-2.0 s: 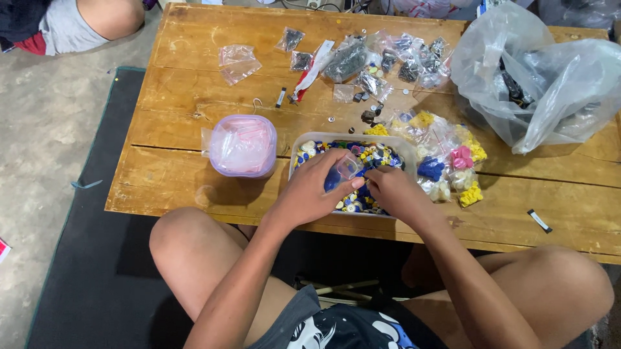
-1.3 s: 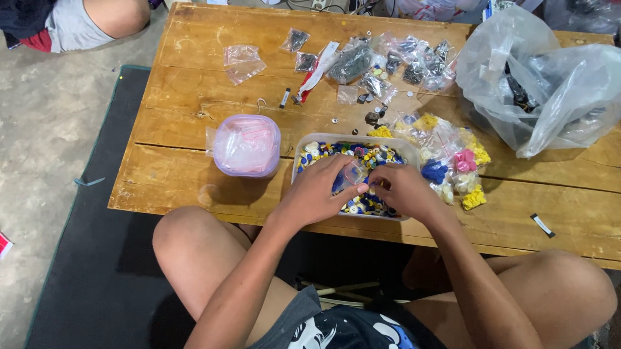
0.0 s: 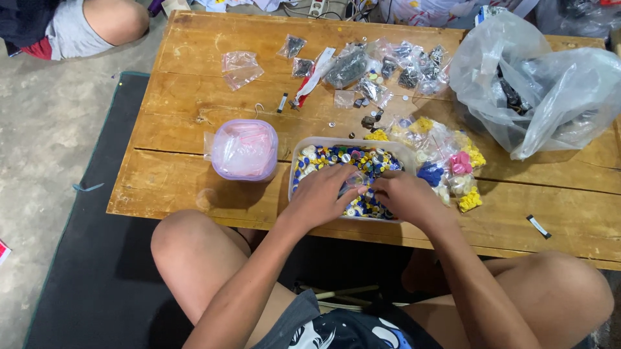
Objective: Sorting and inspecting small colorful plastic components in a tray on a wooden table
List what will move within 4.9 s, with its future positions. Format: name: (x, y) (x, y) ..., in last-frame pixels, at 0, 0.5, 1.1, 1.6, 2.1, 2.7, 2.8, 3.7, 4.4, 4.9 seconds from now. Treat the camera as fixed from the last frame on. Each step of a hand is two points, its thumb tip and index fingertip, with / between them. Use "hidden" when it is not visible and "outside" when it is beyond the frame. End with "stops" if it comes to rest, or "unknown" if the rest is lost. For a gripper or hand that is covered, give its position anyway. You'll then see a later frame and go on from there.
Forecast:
left hand: (361, 189)/(360, 172) (362, 197)/(360, 173) (360, 188)/(361, 172) (359, 190)/(358, 172) (360, 190)/(356, 173) (360, 190)/(356, 172) (359, 191)/(355, 173) (365, 202)/(359, 180) stops
right hand: (378, 196)/(377, 191) (377, 183)/(377, 179) (378, 192)/(368, 188) (374, 191)/(373, 189) (373, 190)/(371, 187) (375, 188)/(371, 181) (379, 187)/(373, 180) (366, 188)/(359, 175) (373, 185)/(363, 177) (372, 179)/(361, 172)

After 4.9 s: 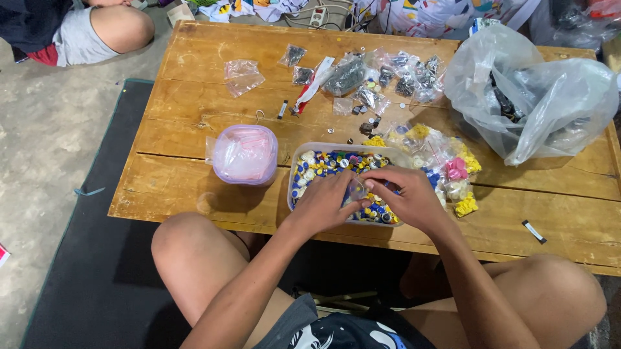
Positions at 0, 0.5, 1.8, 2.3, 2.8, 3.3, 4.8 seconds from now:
small clear bag of blue buttons: (356, 189) (358, 187) (347, 177) (343, 173) (343, 172) (346, 172) (355, 185)
left hand: (363, 204)/(357, 181) (362, 205)/(364, 168) (365, 182)/(355, 168) (355, 170)/(352, 167) (353, 173)/(353, 173) (356, 175)/(354, 173) (359, 193)/(359, 179)
right hand: (369, 181)/(359, 174) (373, 182)/(368, 181) (394, 174)/(379, 165) (371, 194)/(366, 191) (375, 181)/(374, 174) (381, 195)/(375, 191) (370, 183)/(365, 177)

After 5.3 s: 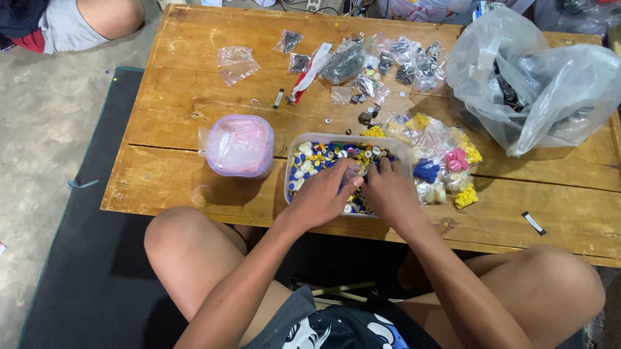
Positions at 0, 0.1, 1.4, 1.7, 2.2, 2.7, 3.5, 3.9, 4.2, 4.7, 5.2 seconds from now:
right hand: (365, 186)/(373, 169) (364, 188)/(368, 177) (369, 173)/(362, 167) (373, 173)/(367, 167) (374, 163)/(368, 154) (369, 168)/(360, 164) (368, 187)/(366, 184) (368, 172)/(362, 166) (371, 167)/(366, 160) (364, 181)/(365, 177) (372, 171)/(365, 165)

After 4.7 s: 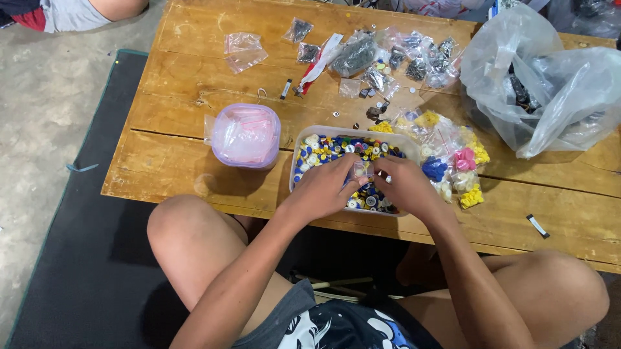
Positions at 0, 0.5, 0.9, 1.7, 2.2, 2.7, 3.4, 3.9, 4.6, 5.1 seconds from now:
left hand: (360, 179)/(361, 165) (360, 181)/(360, 169) (352, 178)/(356, 176) (357, 180)/(357, 169) (356, 181)/(356, 170) (358, 181)/(358, 171) (359, 181)/(357, 171) (357, 182)/(356, 173) (369, 183)/(375, 167) (373, 176)/(378, 162)
right hand: (371, 177)/(372, 173) (381, 168)/(374, 161) (379, 165)/(370, 159) (379, 172)/(366, 167) (383, 170)/(374, 162) (384, 159)/(377, 152) (384, 164)/(383, 161) (373, 176)/(365, 166) (377, 173)/(374, 155) (376, 175)/(372, 164)

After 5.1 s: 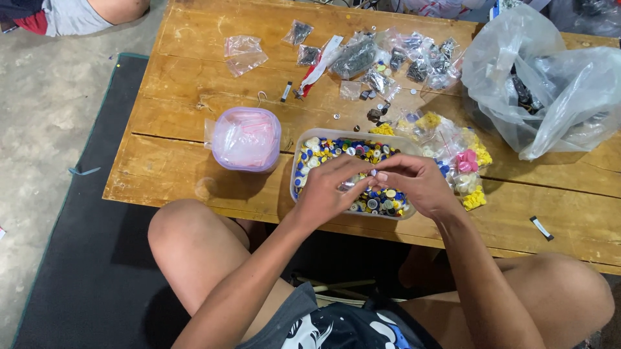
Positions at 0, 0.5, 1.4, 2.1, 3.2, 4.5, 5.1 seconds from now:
left hand: (374, 180)/(379, 166) (366, 177)/(378, 172) (365, 169)/(366, 168) (361, 173)/(364, 167) (363, 170)/(372, 159) (366, 169)/(374, 163) (366, 173)/(372, 172)

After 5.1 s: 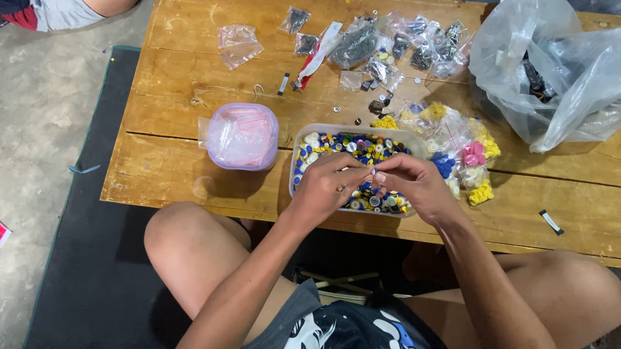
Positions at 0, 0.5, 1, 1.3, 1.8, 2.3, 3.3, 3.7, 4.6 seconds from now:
small clear bag of blue buttons: (343, 186) (341, 185) (349, 192) (350, 187) (352, 181) (355, 182) (356, 175) (363, 172) (351, 160)
small silvery snap button: (374, 172) (372, 174) (372, 176) (374, 175) (393, 132) (327, 116) stops
left hand: (367, 174)/(373, 173) (366, 176)/(373, 176) (365, 175)/(369, 177) (368, 174)/(371, 173) (361, 179)/(367, 167) (354, 195)/(366, 143) (356, 188)/(363, 154) (368, 192)/(367, 155) (367, 164)/(359, 143)
right hand: (377, 177)/(373, 168) (375, 182)/(373, 171) (375, 181)/(371, 171) (379, 176)/(376, 170) (403, 134)/(397, 125) (366, 187)/(354, 179) (369, 177)/(366, 164) (374, 177)/(371, 176) (367, 191)/(360, 179)

